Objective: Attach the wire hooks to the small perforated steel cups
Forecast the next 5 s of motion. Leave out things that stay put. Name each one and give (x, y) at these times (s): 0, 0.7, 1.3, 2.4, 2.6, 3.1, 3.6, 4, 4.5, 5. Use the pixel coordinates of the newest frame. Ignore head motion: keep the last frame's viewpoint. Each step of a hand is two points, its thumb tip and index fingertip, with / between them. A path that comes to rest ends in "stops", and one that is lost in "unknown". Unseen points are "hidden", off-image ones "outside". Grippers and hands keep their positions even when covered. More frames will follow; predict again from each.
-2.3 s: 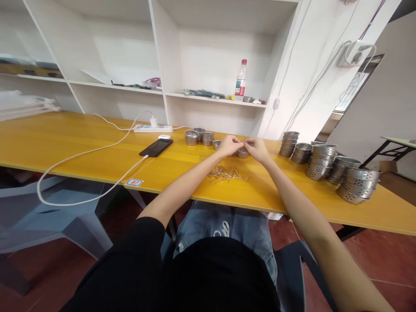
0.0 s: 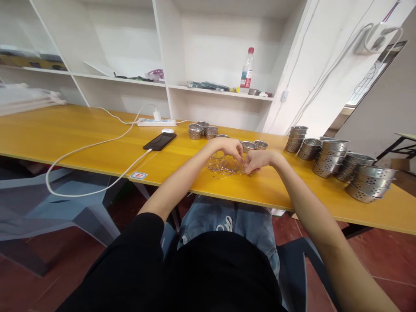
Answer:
small perforated steel cup: (223, 138) (223, 138) (223, 138) (223, 138) (223, 138) (223, 138) (223, 138) (225, 140) (230, 146) (235, 152)
small perforated steel cup: hidden hidden hidden (234, 145) (234, 145) (234, 145) (234, 145) (232, 144) (241, 147) (247, 149)
thin wire hook: hidden hidden hidden (241, 130) (241, 130) (241, 131) hidden hidden hidden (255, 138)
left hand: (241, 163)/(241, 158) (245, 160)/(244, 158) (249, 154)/(241, 155) (247, 126)/(239, 129) (246, 126)/(238, 130) (244, 127)/(236, 129) (225, 133)/(226, 133) (226, 141)/(224, 141) (229, 152)/(230, 150) (237, 147)/(236, 147)
right hand: (245, 177)/(252, 172) (248, 161)/(253, 159) (245, 151)/(250, 151) (236, 134)/(244, 137) (235, 133)/(243, 137) (239, 138)/(243, 138) (241, 141)/(238, 142) (231, 147)/(230, 148) (241, 152)/(247, 155) (257, 142)/(251, 138)

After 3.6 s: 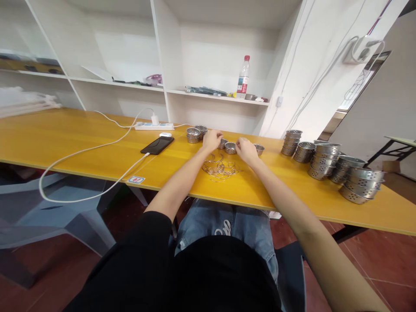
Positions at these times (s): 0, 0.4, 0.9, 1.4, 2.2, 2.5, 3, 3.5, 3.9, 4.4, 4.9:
small perforated steel cup: (222, 144) (222, 144) (227, 150) (232, 156) (231, 155) (231, 153) (231, 150) stops
small perforated steel cup: (230, 148) (229, 148) (238, 151) (243, 152) (243, 152) (243, 152) hidden hidden hidden hidden hidden
thin wire hook: hidden hidden hidden (252, 141) (238, 142) (241, 139) (235, 143) stops
left hand: (222, 137)/(223, 136) (223, 144)/(221, 144) (226, 155)/(228, 154) (234, 151)/(233, 150) (237, 143)/(232, 143) (233, 161)/(232, 146) (235, 163)/(234, 143) (233, 163)/(237, 144) (236, 157)/(238, 143) (233, 155)/(241, 141) (236, 154)/(240, 140)
right hand: (238, 145)/(235, 146) (229, 151)/(227, 151) (238, 155)/(244, 158) (253, 145)/(248, 142) (234, 142)/(238, 145) (238, 136)/(241, 140) (235, 141)/(238, 144) (234, 144)/(238, 147) stops

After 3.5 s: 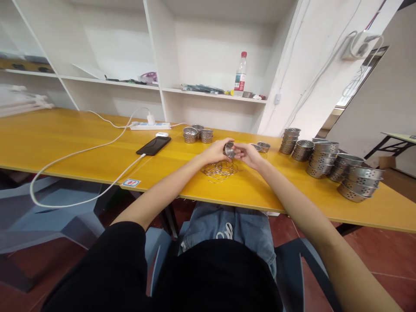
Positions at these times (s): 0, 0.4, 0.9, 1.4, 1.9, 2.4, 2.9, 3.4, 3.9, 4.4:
small perforated steel cup: (229, 150) (229, 148) (229, 149) (229, 149) (230, 147) (230, 147) (230, 146) (230, 147) (232, 147) (226, 140)
left hand: (231, 162)/(235, 142) (234, 156)/(236, 142) (231, 154)/(240, 140) (234, 154)/(238, 139) (236, 156)/(234, 139) (235, 158)/(231, 143) (236, 156)/(232, 142) (236, 157)/(232, 143) (238, 157)/(233, 143) (233, 148)/(228, 137)

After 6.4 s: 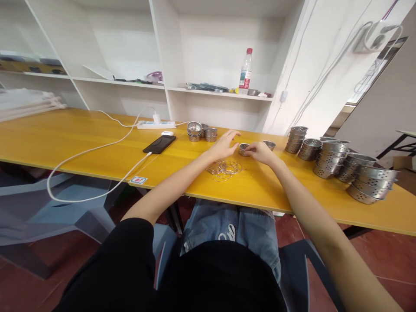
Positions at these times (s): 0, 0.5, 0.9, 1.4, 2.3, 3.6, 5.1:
small perforated steel cup: (244, 149) (236, 151) (235, 149) (238, 147) stops
left hand: (237, 144)/(241, 138) (242, 163)/(239, 140) (241, 158)/(238, 141) (242, 153)/(244, 137) stops
right hand: (246, 153)/(243, 154) (239, 154)/(235, 156) (236, 145)/(235, 147) (236, 143)/(236, 142) (236, 143)/(235, 147) (238, 140)/(242, 142) (238, 139)/(243, 143)

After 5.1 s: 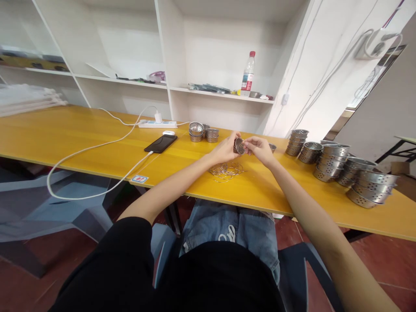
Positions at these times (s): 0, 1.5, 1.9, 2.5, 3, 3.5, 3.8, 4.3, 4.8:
right hand: (240, 141)/(244, 145) (242, 138)/(250, 149) (243, 140)/(251, 149) (243, 142)/(250, 150) (244, 141)/(250, 150) (245, 142)/(252, 150) (245, 142)/(252, 151) (245, 139)/(251, 149) (242, 142)/(244, 144)

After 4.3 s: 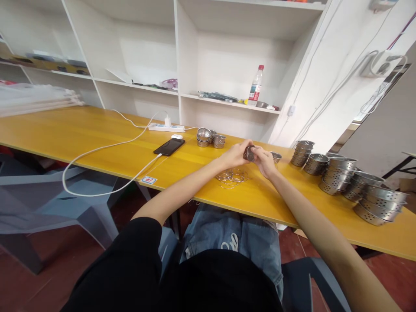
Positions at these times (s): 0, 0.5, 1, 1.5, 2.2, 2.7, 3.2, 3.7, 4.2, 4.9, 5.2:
small perforated steel cup: (249, 153) (248, 156) (235, 144) (226, 148) hidden hidden (211, 147) stops
small perforated steel cup: hidden hidden (262, 159) (262, 159) (262, 159) (262, 159) (264, 159) (253, 161) (244, 160) (242, 157) (241, 156)
left hand: (250, 160)/(253, 148) (252, 165)/(253, 150) (240, 149)/(236, 135) (228, 150)/(225, 140) (217, 152)/(212, 140) (211, 150)/(212, 141) (228, 149)/(226, 149) (238, 158)/(236, 153) (247, 168)/(241, 151) (245, 163)/(239, 148) (243, 162)/(238, 148)
right hand: (252, 148)/(257, 157) (249, 151)/(250, 152) (283, 135)/(273, 146) (283, 136)/(274, 146) (263, 139)/(265, 150) (261, 142)/(262, 150) (276, 160)/(270, 157) (263, 163)/(256, 164) (254, 162)/(252, 153) (252, 169)/(254, 169) unknown

